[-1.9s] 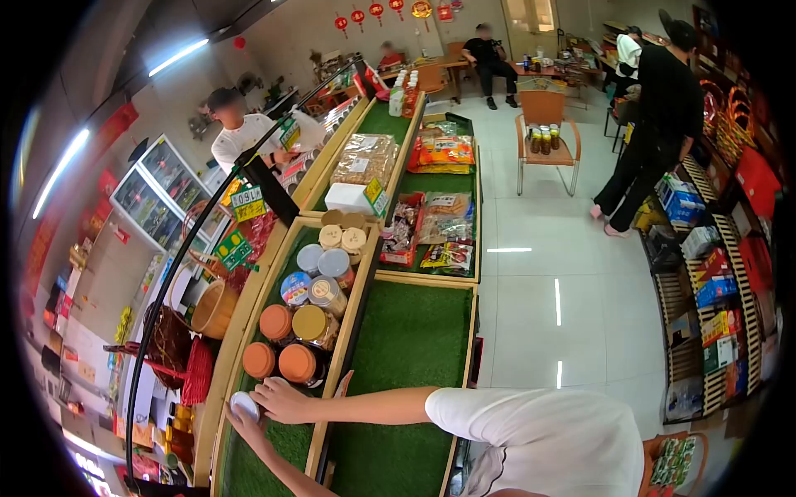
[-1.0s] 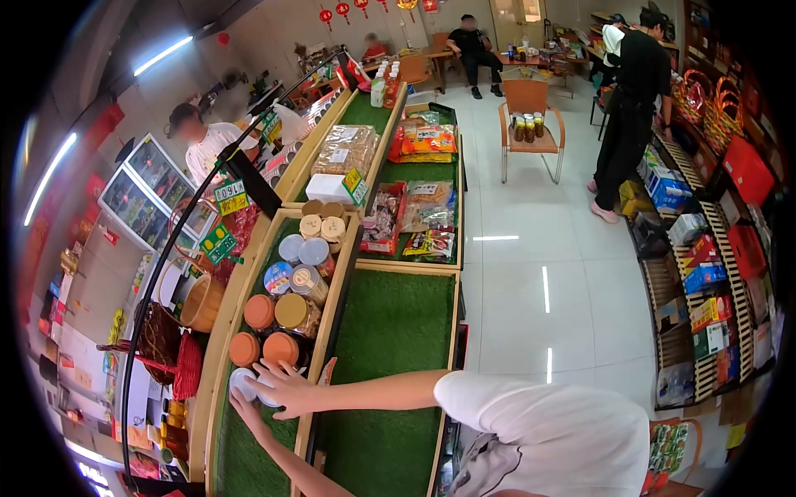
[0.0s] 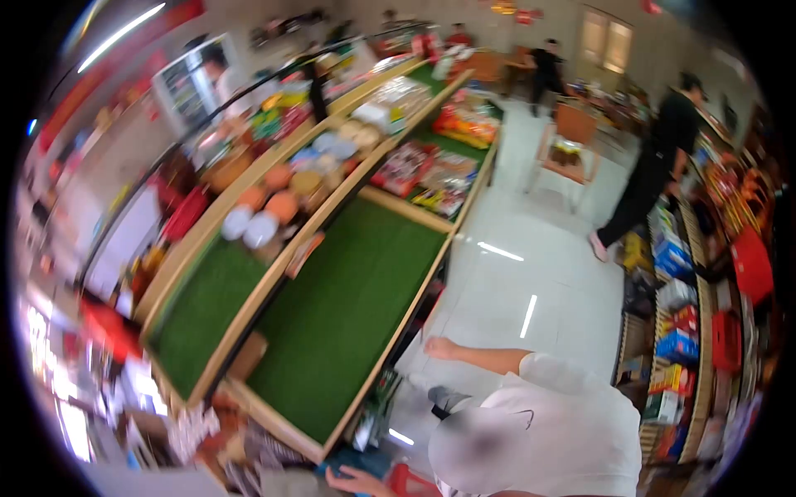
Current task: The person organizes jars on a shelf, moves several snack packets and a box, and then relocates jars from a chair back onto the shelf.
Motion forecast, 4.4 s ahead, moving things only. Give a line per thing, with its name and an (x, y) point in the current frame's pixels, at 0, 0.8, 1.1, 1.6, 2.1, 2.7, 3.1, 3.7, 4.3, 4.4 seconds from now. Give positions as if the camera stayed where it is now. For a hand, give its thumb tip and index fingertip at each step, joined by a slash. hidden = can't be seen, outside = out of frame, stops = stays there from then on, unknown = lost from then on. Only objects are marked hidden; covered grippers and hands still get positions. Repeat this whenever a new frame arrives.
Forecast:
jar with orange lid: hidden outside outside outside (413, 468) (456, 358) (366, 318) (227, 267) (242, 258) (240, 260)
left hand: (338, 468)/(326, 469) outside outside outside (405, 479)/(396, 476) (446, 360)/(431, 353) (373, 326)/(334, 317) (216, 272)/(207, 267) (226, 253)/(226, 252) (225, 255)/(228, 256)
right hand: (425, 354)/(428, 350) outside outside outside (410, 468)/(409, 453) (468, 346)/(464, 339) (373, 309)/(374, 289) (226, 269)/(247, 258) (242, 263)/(259, 254) (244, 266)/(263, 254)

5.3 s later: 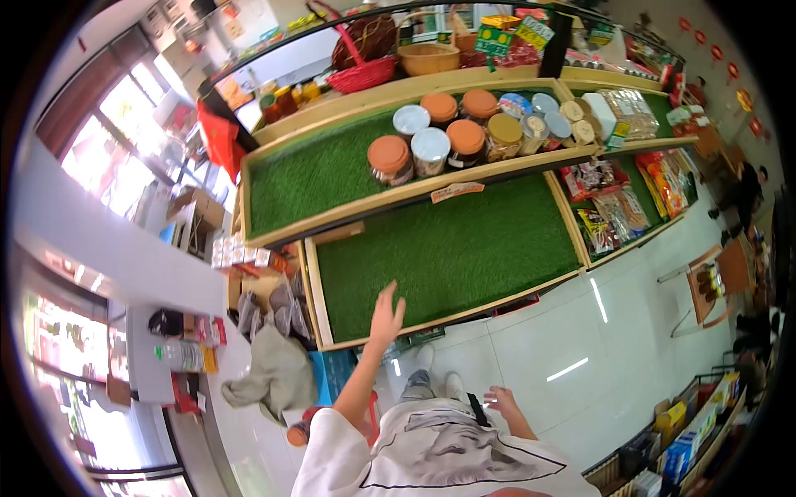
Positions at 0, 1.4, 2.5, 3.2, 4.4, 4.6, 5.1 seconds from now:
jar with orange lid: (298, 434) (297, 439) (346, 126) (372, 121) hidden hidden (374, 123)
jar with patterned white lid: (329, 431) (329, 431) (329, 431) (329, 431) (329, 431) (330, 431) (312, 410)
left hand: (403, 301)/(393, 284) (281, 443)/(288, 435) (326, 121)/(324, 114) (355, 116)/(364, 119) (325, 441)/(330, 441) (326, 434)/(330, 432) (315, 417)/(310, 420)
right hand: (492, 387)/(489, 388) (285, 443)/(289, 428) (347, 128)/(361, 100) (371, 109)/(382, 102) (317, 428)/(324, 419) (329, 432)/(326, 422) (316, 417)/(317, 402)

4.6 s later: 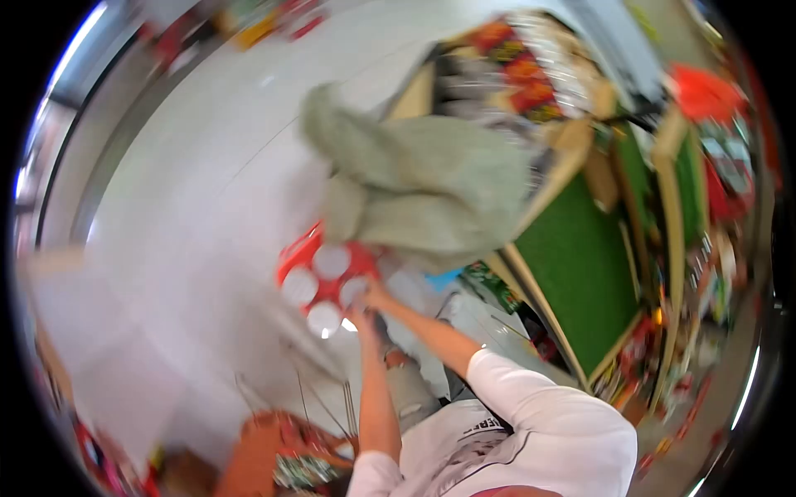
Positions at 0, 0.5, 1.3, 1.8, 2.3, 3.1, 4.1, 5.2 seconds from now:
jar with patterned white lid: (356, 293) (505, 330) (711, 262) (701, 257) stops
jar with patterned white lid: (325, 319) (325, 319) (325, 319) (325, 319) (325, 319) (349, 337) (725, 247) (706, 234)
left hand: (358, 299)/(354, 294) (503, 343)/(480, 334) (716, 263)/(718, 251) (706, 261)/(709, 241) (489, 322)/(476, 310) (343, 348)/(333, 347) (730, 248)/(729, 233) (710, 249)/(710, 234)
right hand: (355, 294)/(358, 275) (513, 349)/(523, 328) (703, 276)/(704, 273) (693, 275)/(691, 270) (524, 300)/(512, 294) (356, 348)/(349, 325) (724, 266)/(731, 262) (705, 261)/(718, 258)

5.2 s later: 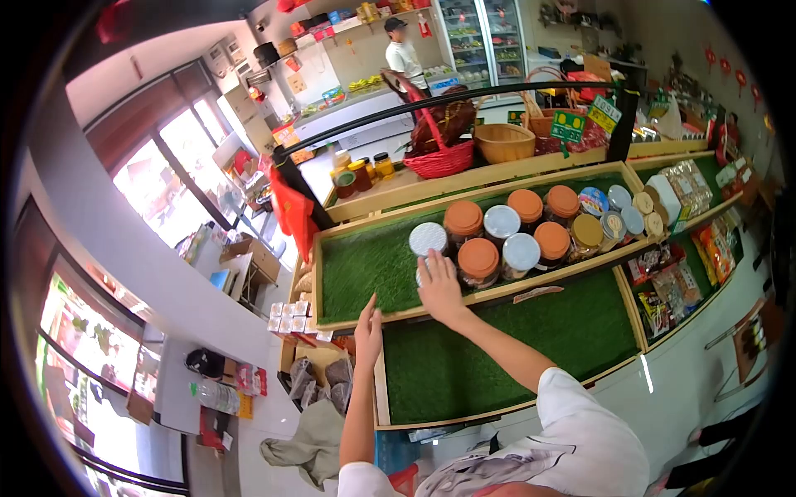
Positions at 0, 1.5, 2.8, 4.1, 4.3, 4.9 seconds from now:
jar with patterned white lid: hidden outside (397, 279) (395, 286) stops
left hand: (378, 313)/(374, 298) outside (391, 275)/(388, 265) outside outside outside
right hand: (423, 289)/(425, 259) outside/(350, 485) (396, 321)/(418, 294) outside/(354, 496) outside outside

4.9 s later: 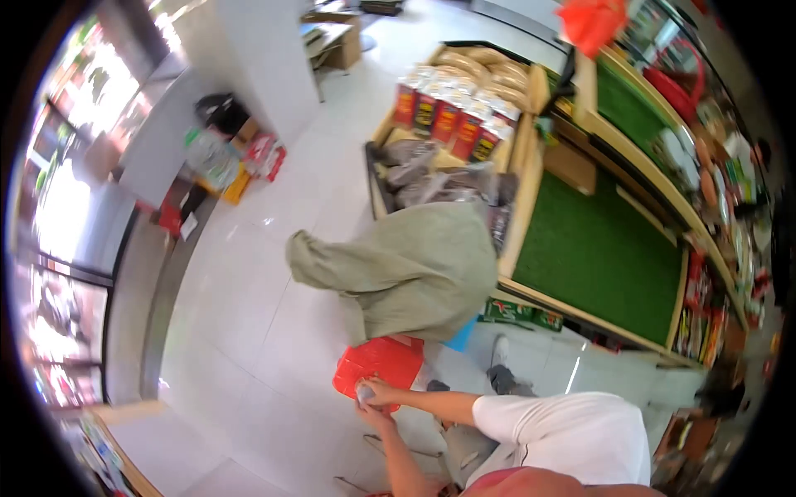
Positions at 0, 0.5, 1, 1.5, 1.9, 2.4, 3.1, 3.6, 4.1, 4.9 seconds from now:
jar with patterned white lid: (673, 152) (673, 152) (673, 152) (673, 152) (694, 161) (720, 176) (746, 240) hidden hidden hidden
jar with patterned white lid: (367, 393) (594, 320) (733, 159) (700, 128) (689, 129) (663, 122) (755, 225) hidden hidden hidden
left hand: (360, 404)/(357, 399) (600, 334)/(577, 322) (732, 164)/(727, 138) (694, 123)/(686, 107) (677, 123)/(662, 111) (661, 122)/(642, 102) (659, 437)/(661, 435) (625, 364)/(618, 356) (658, 398)/(656, 396) (678, 403)/(673, 399)
right hand: (362, 406)/(357, 392) (607, 347)/(608, 315) (724, 177)/(733, 158) (694, 143)/(705, 133) (691, 143)/(701, 141) (702, 189)/(710, 174) (551, 476)/(546, 475) (590, 473)/(585, 477) (625, 471)/(624, 474) (673, 461)/(671, 464)

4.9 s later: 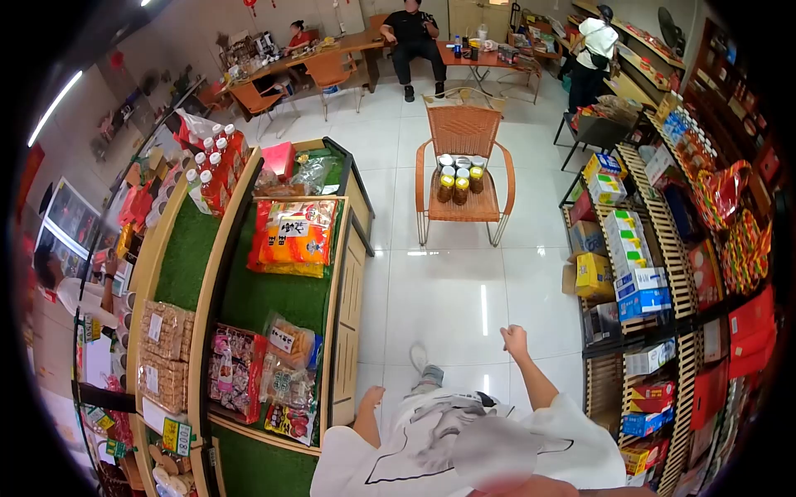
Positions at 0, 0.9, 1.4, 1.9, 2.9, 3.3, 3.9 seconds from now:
orange rice cracker packet: (294, 235) (294, 235) (294, 235) (294, 235) (295, 235) (289, 233) (313, 319)
left hand: (387, 387)/(384, 388) (373, 308)/(373, 313) (389, 267)/(387, 270) (419, 326)/(425, 332) (307, 250)/(305, 264) (301, 249)/(302, 261) (348, 339)/(350, 348)
right hand: (503, 330)/(508, 334) (480, 283)/(484, 285) (464, 195)/(465, 199) (399, 220)/(401, 223) (311, 206)/(316, 208) (299, 204)/(303, 209) (321, 279)/(319, 281)

